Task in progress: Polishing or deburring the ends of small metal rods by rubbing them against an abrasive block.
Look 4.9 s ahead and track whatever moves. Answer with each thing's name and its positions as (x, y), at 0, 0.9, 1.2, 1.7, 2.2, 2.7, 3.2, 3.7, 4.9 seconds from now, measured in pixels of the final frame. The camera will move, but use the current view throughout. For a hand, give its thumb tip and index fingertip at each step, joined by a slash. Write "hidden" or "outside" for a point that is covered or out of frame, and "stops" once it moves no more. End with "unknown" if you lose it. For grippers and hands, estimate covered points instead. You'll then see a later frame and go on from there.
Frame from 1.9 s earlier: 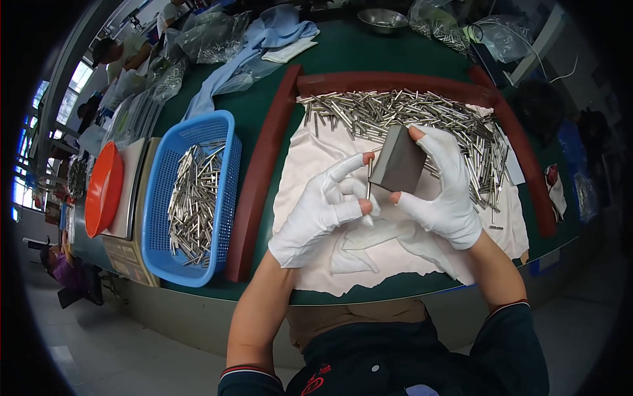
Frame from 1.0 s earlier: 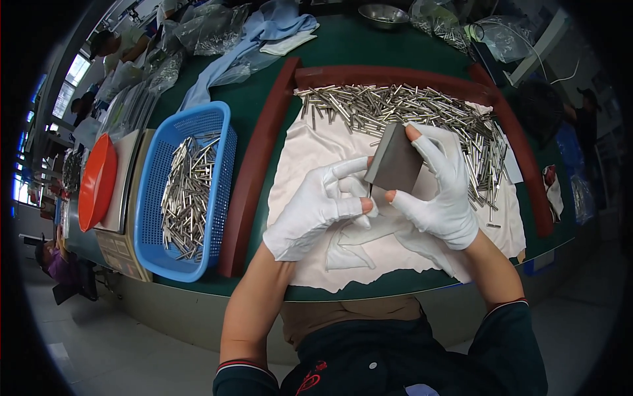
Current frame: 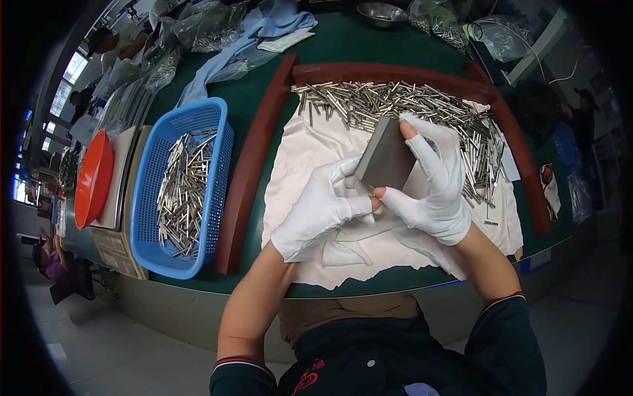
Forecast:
dark gray abrasive block: (386, 153) (386, 150) (394, 156) (396, 158) (409, 143) (397, 156) (394, 155) stops
left hand: (375, 201)/(370, 155) (377, 200)/(374, 159) (377, 197)/(370, 151) (371, 200)/(367, 151) (360, 193)/(358, 145) (370, 203)/(370, 154) (372, 200)/(369, 156) (369, 198)/(369, 154) (369, 196)/(371, 154)
right hand: (386, 187)/(400, 122) (382, 187)/(409, 121) (383, 186)/(417, 125) (384, 188)/(421, 134) (392, 177)/(429, 121) (382, 189)/(418, 126) (385, 189)/(412, 121) (384, 189)/(416, 125) (385, 185)/(412, 120)

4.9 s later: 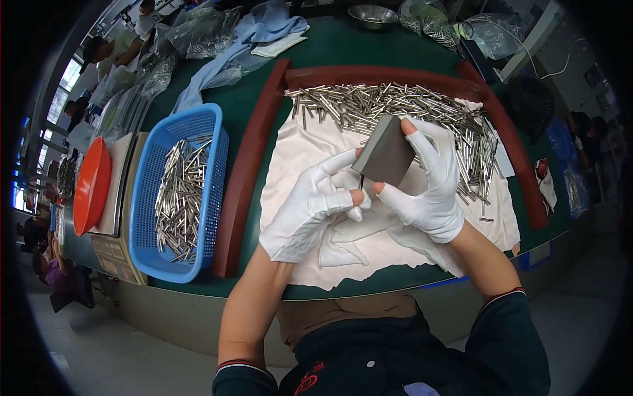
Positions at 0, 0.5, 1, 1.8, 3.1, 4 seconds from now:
left hand: (363, 196)/(364, 154) (354, 191)/(353, 146) (359, 194)/(354, 148) (365, 203)/(365, 164) (363, 199)/(359, 160) (360, 195)/(355, 148)

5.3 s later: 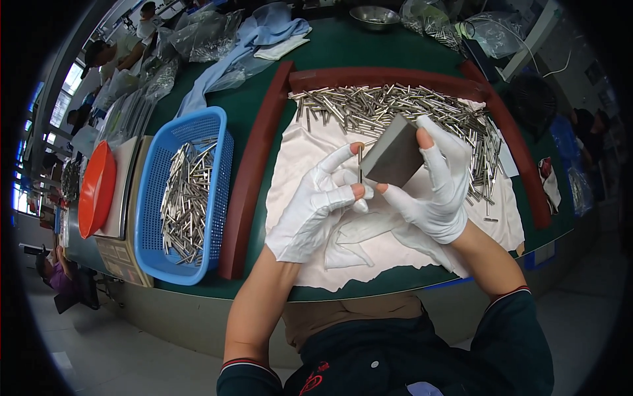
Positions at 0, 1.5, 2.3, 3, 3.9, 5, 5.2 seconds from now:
dark gray abrasive block: (394, 151) (390, 156) (389, 154) (412, 135) (386, 155) (392, 148) (385, 152)
small metal rod: (359, 165) (366, 176) (365, 173) (355, 164) (365, 180) (356, 168) (361, 172)
left hand: (362, 190)/(356, 147) (366, 197)/(357, 156) (367, 198)/(357, 158) (361, 192)/(348, 148) (361, 204)/(355, 160) (359, 199)/(350, 149) (363, 199)/(355, 150)
right hand: (387, 180)/(415, 124) (393, 186)/(397, 125) (393, 186)/(395, 124) (399, 168)/(433, 111) (388, 192)/(388, 131) (392, 181)/(399, 119) (387, 188)/(394, 124)

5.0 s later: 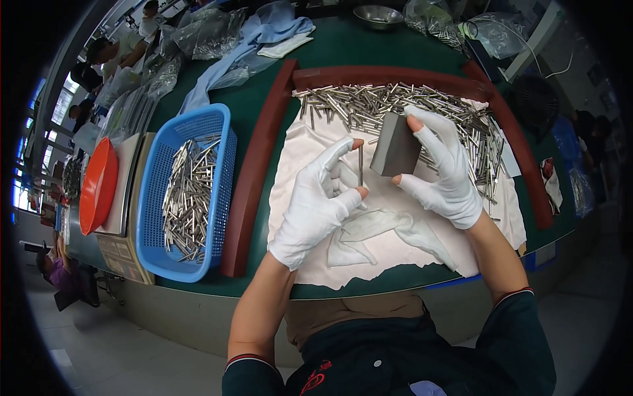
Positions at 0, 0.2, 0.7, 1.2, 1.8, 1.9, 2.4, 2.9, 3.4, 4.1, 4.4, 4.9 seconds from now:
dark gray abrasive block: (397, 146) (390, 150) (397, 147) (399, 146) (395, 149) (400, 137) (385, 148) (383, 151) (404, 136) (401, 144) (397, 144) (382, 150)
small metal rod: (361, 165) (365, 169) (360, 163) (360, 164) (356, 163) (357, 163) (365, 176) (362, 167) (359, 158) (354, 154) (356, 154) hidden
left hand: (363, 197)/(355, 146) (367, 197)/(359, 147) (360, 193)/(354, 145) (360, 194)/(356, 146) (358, 194)/(352, 143) (362, 192)/(352, 141) (368, 198)/(362, 151) (370, 199)/(363, 153) (364, 187)/(352, 137) (356, 181)/(342, 134) (359, 183)/(346, 133) (369, 189)/(358, 142)
right hand: (397, 179)/(404, 117) (391, 185)/(400, 121) (397, 182)/(403, 121) (398, 179)/(406, 119) (398, 178)/(405, 118) (399, 175)/(412, 111) (385, 183)/(394, 119) (386, 187)/(395, 123) (402, 172)/(419, 109) (397, 175)/(413, 118) (392, 176)/(416, 113) (379, 183)/(402, 124)

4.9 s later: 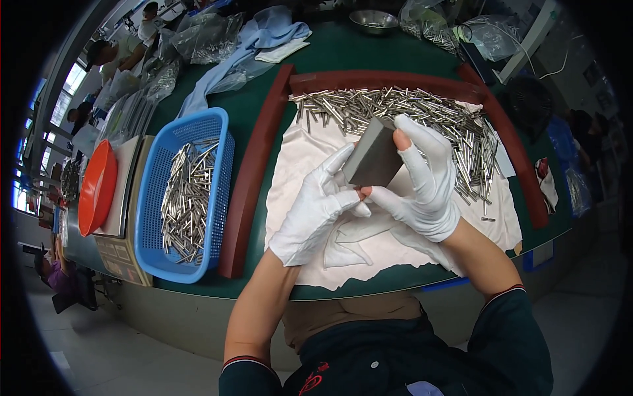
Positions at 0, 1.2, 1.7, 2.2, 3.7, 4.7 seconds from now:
dark gray abrasive block: (374, 153) (436, 122) (422, 122) (429, 114) (426, 130) (426, 130)
small metal rod: hidden (307, 134) (263, 151) hidden hidden hidden
left hand: (362, 191)/(351, 146) (295, 158)/(303, 152) (242, 154)/(249, 150) (154, 202)/(146, 190) (293, 167)/(261, 136) (318, 184)/(308, 155)
right hand: (372, 186)/(392, 127) (411, 151)/(450, 103) (406, 143)/(439, 98) (420, 132)/(436, 93) unknown

